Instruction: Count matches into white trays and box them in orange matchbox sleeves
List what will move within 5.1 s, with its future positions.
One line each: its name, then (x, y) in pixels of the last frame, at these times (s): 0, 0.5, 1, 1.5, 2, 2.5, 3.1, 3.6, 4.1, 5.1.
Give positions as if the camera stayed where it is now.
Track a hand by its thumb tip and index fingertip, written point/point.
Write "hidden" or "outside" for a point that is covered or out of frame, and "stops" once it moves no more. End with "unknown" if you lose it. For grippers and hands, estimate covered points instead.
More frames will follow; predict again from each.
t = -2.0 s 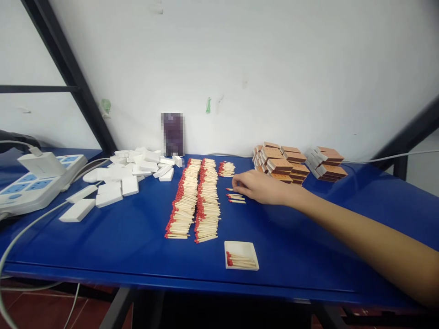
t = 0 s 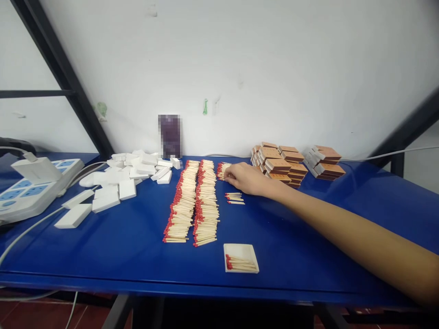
bunch of red-tipped matches: (235, 198) (235, 198) (235, 198) (234, 198) (235, 205) (237, 214) (238, 216) (239, 214) (239, 213) (235, 253)
right hand: (228, 178)/(227, 182) (233, 189)/(237, 193) (235, 187)/(229, 190) (236, 198)/(229, 197) (235, 206)/(234, 208) (236, 214)/(237, 213) (238, 214)/(237, 219) (239, 214)/(236, 218) (239, 214)/(236, 218) (238, 256)/(233, 264)

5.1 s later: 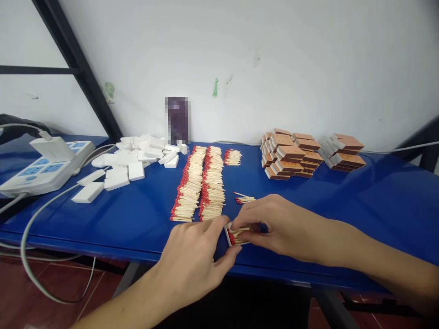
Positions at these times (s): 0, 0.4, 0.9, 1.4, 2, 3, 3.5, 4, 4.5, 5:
few red-tipped matches: (245, 198) (245, 198) (245, 198) (242, 197) (244, 197) (246, 232) (245, 237) stops
left hand: (235, 242)/(230, 228) (236, 243)/(230, 230) (237, 242)/(231, 227) (233, 242)/(232, 223) (240, 245)/(230, 230) (238, 246)/(230, 231) (238, 246)/(231, 230) (240, 249)/(232, 233) stops
right hand: (243, 236)/(237, 242) (246, 234)/(241, 242) (247, 234)/(247, 240) (245, 198)/(242, 199) (246, 198)/(252, 202) (249, 239)/(256, 239) (247, 238)/(249, 238) (247, 239)/(253, 241) (251, 243)/(261, 242) (258, 244)/(262, 249)

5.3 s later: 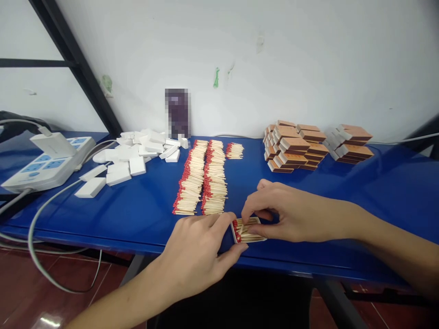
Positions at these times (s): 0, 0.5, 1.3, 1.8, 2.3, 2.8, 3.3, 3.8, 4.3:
small pile of red-tipped matches: (235, 151) (235, 151) (235, 151) (235, 151) (235, 151) (233, 149) (234, 154) (235, 160) (235, 159)
right hand: (250, 233)/(250, 235) (251, 233)/(259, 240) (252, 237)/(253, 243) (254, 227)/(259, 232) (239, 153)/(234, 142) (222, 144)/(222, 139) unknown

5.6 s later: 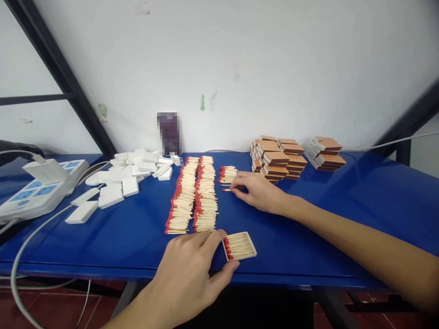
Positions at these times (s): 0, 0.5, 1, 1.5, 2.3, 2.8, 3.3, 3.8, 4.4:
right hand: (234, 189)/(232, 195) (231, 183)/(230, 188) (235, 186)/(234, 190) (234, 182)/(235, 189) (237, 184)/(236, 189) (234, 186)/(234, 190) (233, 181)/(230, 185) stops

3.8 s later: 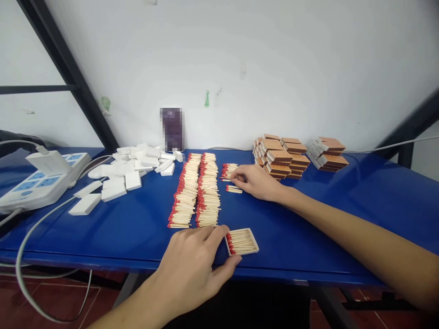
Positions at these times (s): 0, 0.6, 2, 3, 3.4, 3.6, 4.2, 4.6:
white matchbox tray: (241, 241) (242, 241) (242, 241) (242, 242) (237, 237) stops
bunch of red-tipped matches: (234, 189) (234, 189) (234, 194) (240, 203) (239, 202) (240, 216) (234, 231) (233, 238)
left hand: (235, 251)/(230, 235) (235, 253)/(230, 236) (235, 252)/(230, 235) (235, 252)/(230, 235) (231, 246)/(226, 231) (230, 244)/(223, 228) (232, 247)/(225, 234) (231, 248)/(225, 239)
right hand: (234, 180)/(234, 185) (235, 179)/(233, 183) (233, 195)/(233, 197) (237, 206)/(237, 209) (237, 205)/(236, 208) (238, 220)/(237, 222) (237, 240)/(239, 243) (235, 243)/(235, 250)

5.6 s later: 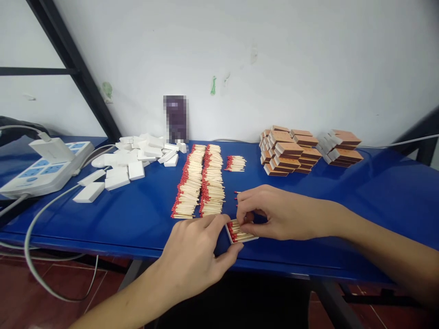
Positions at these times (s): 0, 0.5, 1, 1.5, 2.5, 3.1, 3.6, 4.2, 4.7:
few red-tipped matches: (239, 193) (239, 193) (243, 207) (243, 226) hidden hidden hidden hidden hidden
right hand: (243, 229)/(247, 234) (247, 204)/(245, 195) (245, 213)/(250, 213) (245, 227)/(249, 230) (242, 172)/(240, 176) (240, 171)/(237, 175) (242, 174)/(240, 179) (236, 171)/(230, 174) (236, 170)/(233, 174)

